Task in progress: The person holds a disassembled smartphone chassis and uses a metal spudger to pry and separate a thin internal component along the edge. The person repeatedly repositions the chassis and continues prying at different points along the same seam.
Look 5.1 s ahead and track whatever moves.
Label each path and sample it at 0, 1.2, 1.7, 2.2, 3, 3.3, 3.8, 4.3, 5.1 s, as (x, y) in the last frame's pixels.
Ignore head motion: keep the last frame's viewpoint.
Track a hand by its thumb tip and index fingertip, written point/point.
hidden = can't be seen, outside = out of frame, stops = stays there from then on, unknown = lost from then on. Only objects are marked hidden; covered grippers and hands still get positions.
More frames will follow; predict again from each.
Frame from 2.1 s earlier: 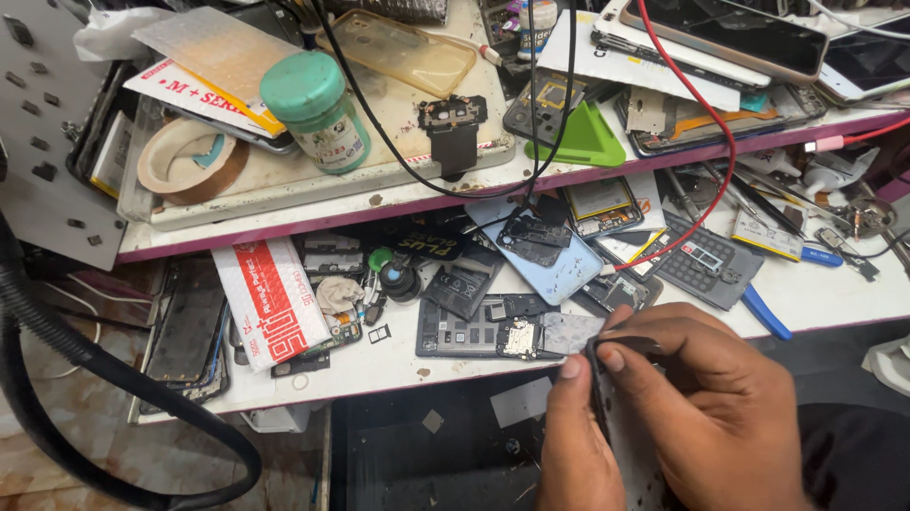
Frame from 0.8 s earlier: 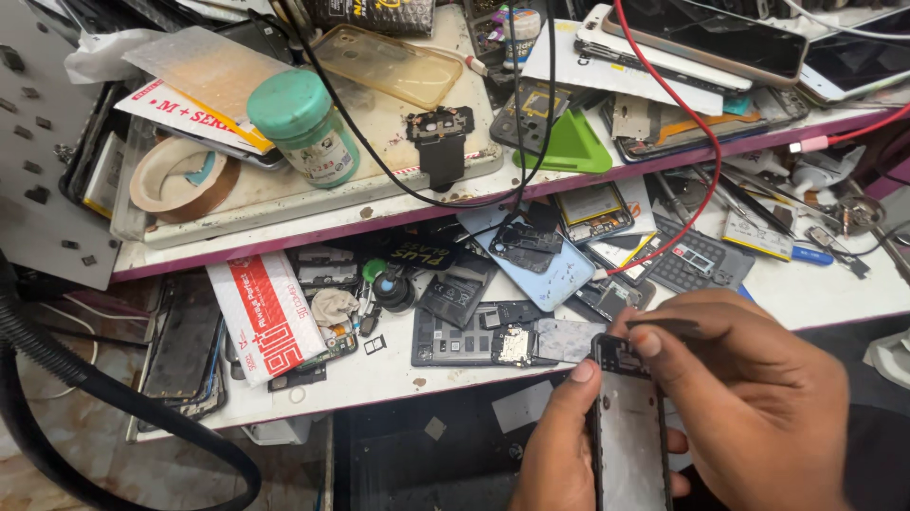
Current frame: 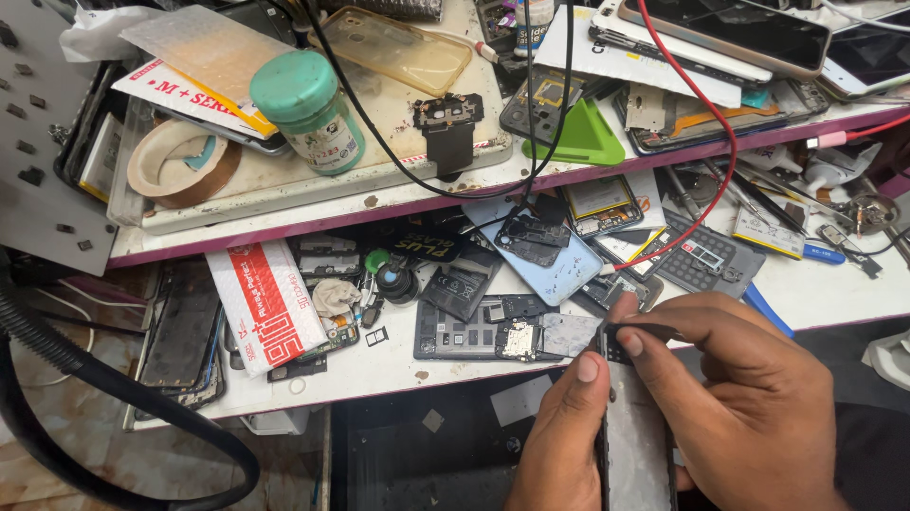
black smartphone chassis with silver plate: (636, 429) (644, 434) (628, 441) (623, 446) (631, 448) (627, 446) (641, 441) (652, 444) (652, 443)
thin metal spudger: (648, 329) (737, 296) hidden hidden hidden hidden hidden (805, 293) (737, 315)
left hand: (579, 353)/(634, 318) (588, 352)/(643, 321) (587, 363)/(645, 368) (593, 363)/(645, 379) (587, 357)/(648, 382) (582, 357)/(639, 377) (579, 368)/(645, 353) (591, 372)/(658, 347) (582, 379)/(641, 344)
right hand: (639, 343)/(635, 329) (706, 306)/(717, 287) (666, 341)/(642, 326) (630, 374)/(631, 344) (617, 361)/(634, 343) (634, 356)/(642, 338) (731, 313)/(710, 322) (786, 309)/(805, 261) (730, 338)/(728, 284)

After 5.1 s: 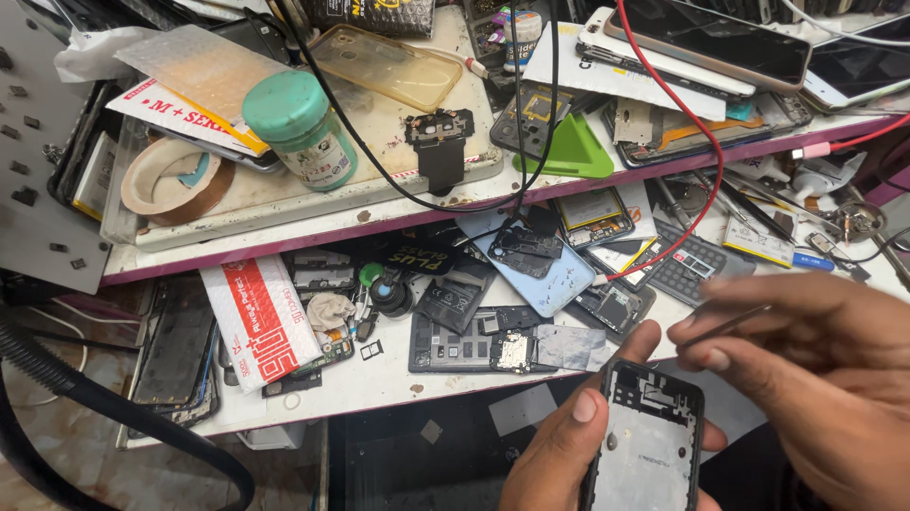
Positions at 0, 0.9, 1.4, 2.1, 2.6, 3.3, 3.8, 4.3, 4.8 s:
thin metal spudger: (728, 324) (669, 368) (671, 377) (658, 384) (661, 382) (667, 383) (682, 389) (693, 397) (696, 396)
left hand: (576, 391)/(635, 354) (593, 404)/(631, 319) (607, 414)/(621, 321) (597, 394)/(637, 325) (588, 392)/(641, 329) (603, 401)/(644, 331) (614, 421)/(650, 329) (620, 435)/(638, 326) (632, 449)/(624, 326)
right hand: (723, 347)/(719, 294) (654, 383)/(654, 362) (642, 388)/(649, 370) (635, 385)/(638, 369) (638, 379)/(642, 366) (640, 382)/(647, 369) (649, 386)/(657, 371) (652, 401)/(660, 386) (663, 400)/(659, 398)

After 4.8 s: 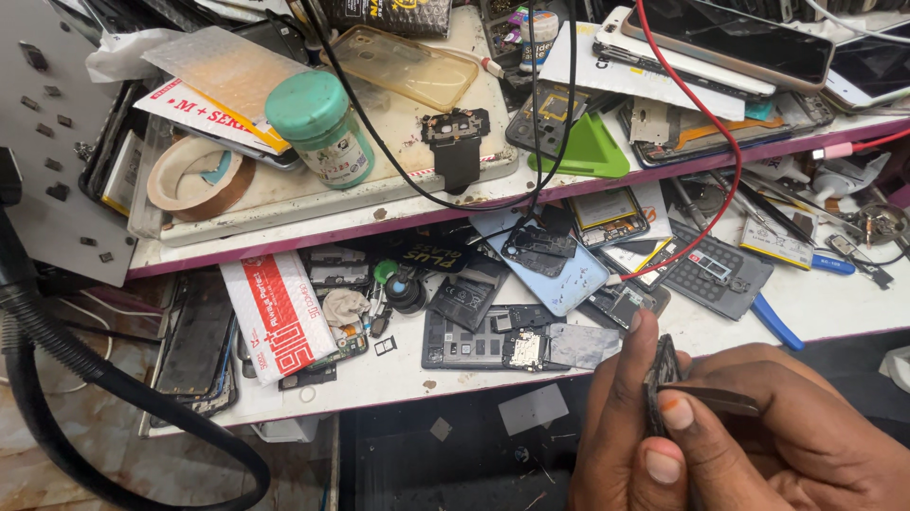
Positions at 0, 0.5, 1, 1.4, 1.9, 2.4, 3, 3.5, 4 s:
black smartphone chassis with silver plate: (671, 440) (677, 446) (673, 463) (676, 463) (664, 450) (650, 448) (647, 456) stops
thin metal spudger: (711, 397) (706, 406) (686, 405) (706, 367) (728, 324) (675, 314) (702, 338) hidden hidden
left hand: (646, 447)/(639, 325) (634, 437)/(657, 327) (621, 422)/(659, 333) (619, 417)/(661, 334) (592, 388)/(645, 332) (608, 376)/(662, 371) (611, 377)/(671, 378) (609, 387)/(663, 370) (605, 382)/(663, 374)
right hand: (677, 400)/(672, 398) (671, 399)/(679, 380) (649, 402)/(664, 380) (652, 400)/(661, 382) (715, 349)/(732, 331) (686, 366)/(648, 328) (652, 397)/(646, 359) (637, 387)/(640, 354) (640, 387)/(641, 355)

